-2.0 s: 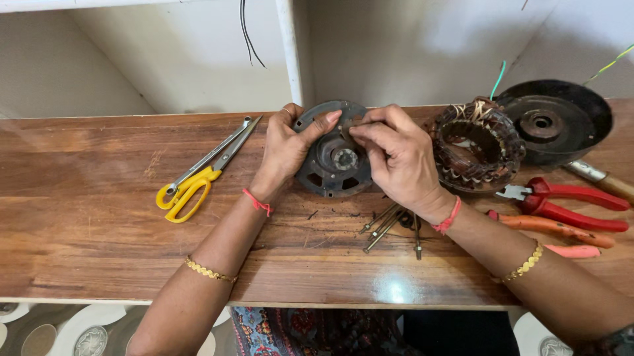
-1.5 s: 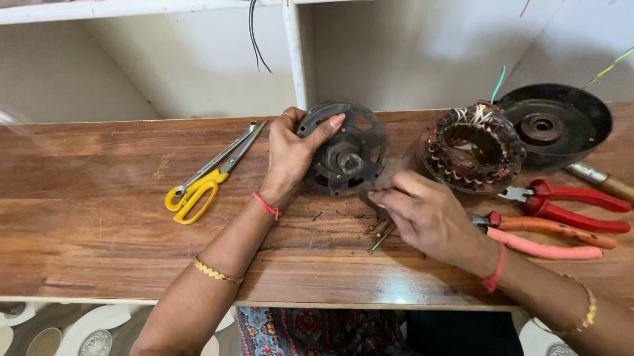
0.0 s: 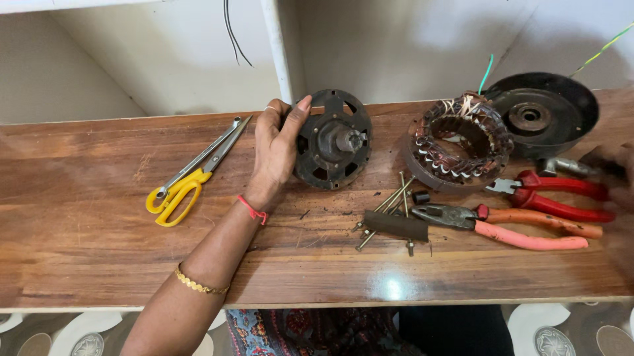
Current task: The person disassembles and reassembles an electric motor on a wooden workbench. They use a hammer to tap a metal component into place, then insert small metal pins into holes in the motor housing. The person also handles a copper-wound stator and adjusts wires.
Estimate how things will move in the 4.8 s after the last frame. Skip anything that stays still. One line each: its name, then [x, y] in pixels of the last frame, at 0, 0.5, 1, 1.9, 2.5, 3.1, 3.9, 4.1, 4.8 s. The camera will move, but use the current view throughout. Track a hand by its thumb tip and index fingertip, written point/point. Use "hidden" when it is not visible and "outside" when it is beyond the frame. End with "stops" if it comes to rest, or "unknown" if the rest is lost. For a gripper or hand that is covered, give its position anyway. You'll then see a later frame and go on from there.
hammer with wooden handle: [582, 169] [538, 160] [424, 137] [408, 132] [401, 145] [406, 143] [415, 163] [420, 152] [430, 133]
left hand: [306, 102]/[295, 127] [313, 104]/[302, 123] [326, 122]/[310, 116] [301, 108]/[318, 109] [306, 113]/[322, 111] [332, 152]/[324, 111] [341, 148]/[329, 117] [341, 150]/[329, 122] [349, 156]/[338, 120]

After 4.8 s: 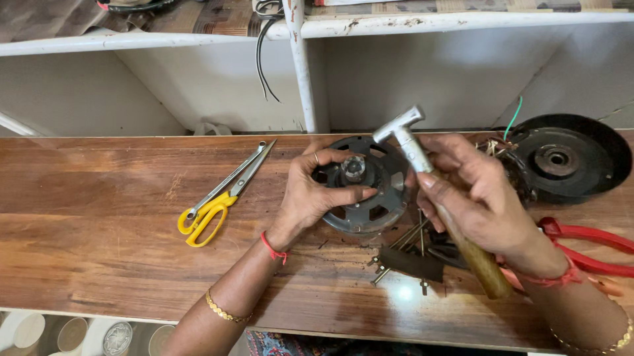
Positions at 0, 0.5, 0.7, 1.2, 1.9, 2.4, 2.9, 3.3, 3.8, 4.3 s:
hammer with wooden handle: [442, 199] [454, 219] [457, 216] [455, 217] [458, 235] [465, 224] [461, 226] [464, 224] [465, 225] [447, 221]
left hand: [368, 198]/[359, 163] [368, 201]/[355, 166] [368, 198]/[358, 165] [364, 195]/[353, 164] [368, 197]/[359, 161] [365, 201]/[353, 134] [361, 207]/[363, 141] [360, 207]/[363, 142] [358, 211]/[363, 146] [355, 214]/[366, 154]
right hand: [425, 181]/[413, 146] [420, 205]/[410, 161] [421, 201]/[411, 156] [420, 201]/[413, 160] [417, 212]/[407, 179] [426, 196]/[417, 163] [417, 202]/[407, 169] [422, 197]/[413, 165] [422, 196]/[411, 165] [403, 203]/[386, 171]

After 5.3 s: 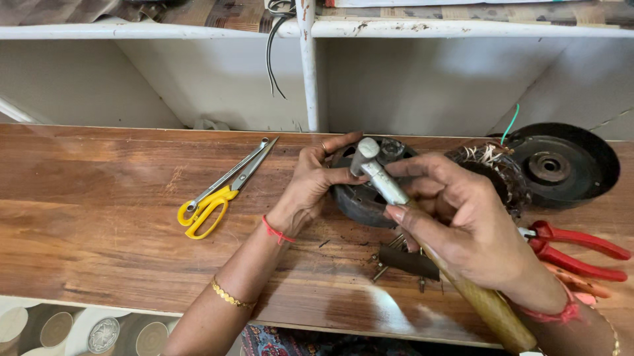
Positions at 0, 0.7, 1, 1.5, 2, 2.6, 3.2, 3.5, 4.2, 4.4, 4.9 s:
dark motor end cover with rotor and shaft: [372, 184] [379, 175] [381, 177] [381, 177] [381, 176] [377, 173] [369, 170] [368, 170] [373, 174] [375, 176] [379, 175]
hammer with wooden handle: [436, 244] [421, 234] [411, 234] [447, 256] [448, 258] [468, 261] [448, 268] [449, 256] [452, 271] stops
left hand: [361, 176]/[364, 136] [342, 151]/[357, 132] [342, 153]/[357, 133] [347, 149]/[354, 132] [349, 148]/[353, 131] [345, 145]/[352, 129] [341, 141]/[350, 128] [341, 141]/[349, 127] [349, 139]/[357, 132] [352, 138]/[360, 133] [354, 139]/[364, 133]
right hand: [400, 219]/[391, 172] [391, 220]/[385, 175] [379, 215]/[381, 180] [407, 237]/[404, 196] [416, 246]/[412, 210] [430, 242]/[425, 205] [442, 293]/[414, 252] [441, 273]/[416, 244] [374, 156]/[360, 133] [374, 160]/[366, 139] [380, 163]/[361, 130]

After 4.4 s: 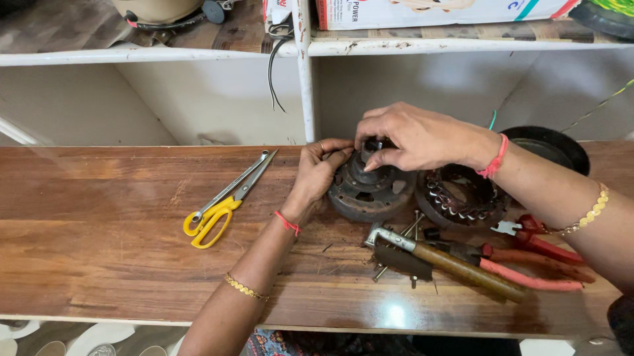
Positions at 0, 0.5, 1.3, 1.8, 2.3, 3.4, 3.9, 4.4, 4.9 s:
dark motor end cover with rotor and shaft: [371, 184] [375, 182] [373, 177] [366, 182] [354, 169] [349, 159] [344, 169] stops
left hand: [348, 150]/[355, 145] [350, 151]/[359, 145] [353, 212]/[358, 143] [354, 213]/[346, 156] [352, 180]/[340, 147] [335, 154]/[330, 146] [309, 140]/[322, 153] [314, 139]/[307, 154] [307, 139]/[313, 133]
right hand: [370, 167]/[362, 149] [375, 170]/[357, 141] [371, 151]/[369, 137] [357, 141]/[363, 141] [400, 177]/[398, 167] [381, 256]/[375, 230] [383, 256]/[377, 232] [384, 255]/[378, 230] [358, 231]/[383, 148]

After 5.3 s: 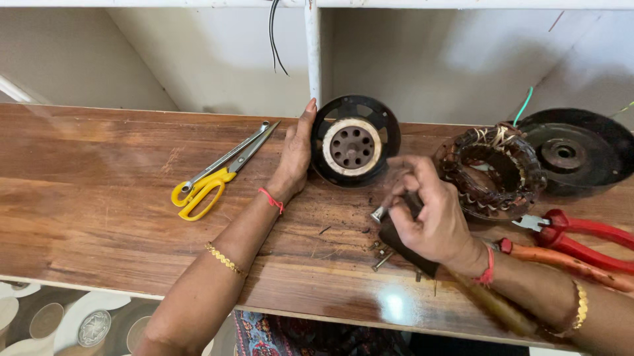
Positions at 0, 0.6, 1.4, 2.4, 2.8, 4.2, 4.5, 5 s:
dark motor end cover with rotor and shaft: [355, 141] [360, 141] [361, 148] [364, 150] [364, 150] [368, 153] [365, 150] [361, 150]
left hand: [308, 107]/[313, 108] [329, 115]/[336, 121] [354, 131]/[337, 99] [348, 131]/[343, 102] [347, 131]/[343, 103] stops
right hand: [402, 192]/[396, 154] [378, 193]/[397, 119] [370, 196]/[364, 138] [367, 186]/[401, 123] [372, 188]/[376, 142] [365, 197]/[394, 133] [370, 195]/[361, 148] [366, 196]/[354, 155]

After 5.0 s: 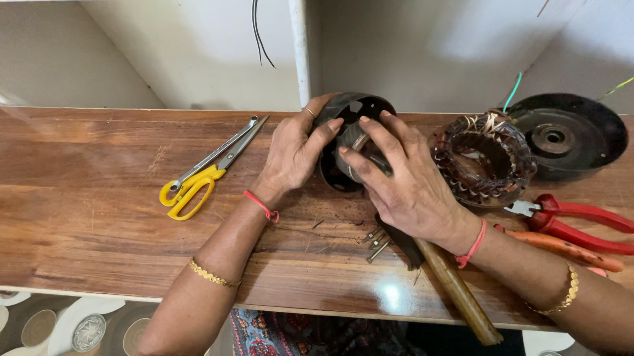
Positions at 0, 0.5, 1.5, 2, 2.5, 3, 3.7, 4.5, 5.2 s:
dark motor end cover with rotor and shaft: [356, 141] [357, 141] [356, 141] [355, 142] [355, 142] [355, 142] [355, 143] [352, 141] [343, 138]
left hand: [337, 121]/[335, 97] [335, 121]/[336, 97] [330, 120]/[326, 97] [331, 122]/[330, 99] [328, 119]/[329, 97] [331, 119]/[331, 97] [332, 122]/[331, 98] [331, 119]/[332, 109] [312, 104]/[321, 122]
right hand: [361, 189]/[348, 147] [360, 191]/[353, 144] [395, 174]/[385, 154] [367, 168]/[402, 174] [369, 176]/[403, 170] [380, 174]/[388, 160] [359, 201]/[401, 185] [377, 172]/[389, 138] [368, 180]/[378, 148]

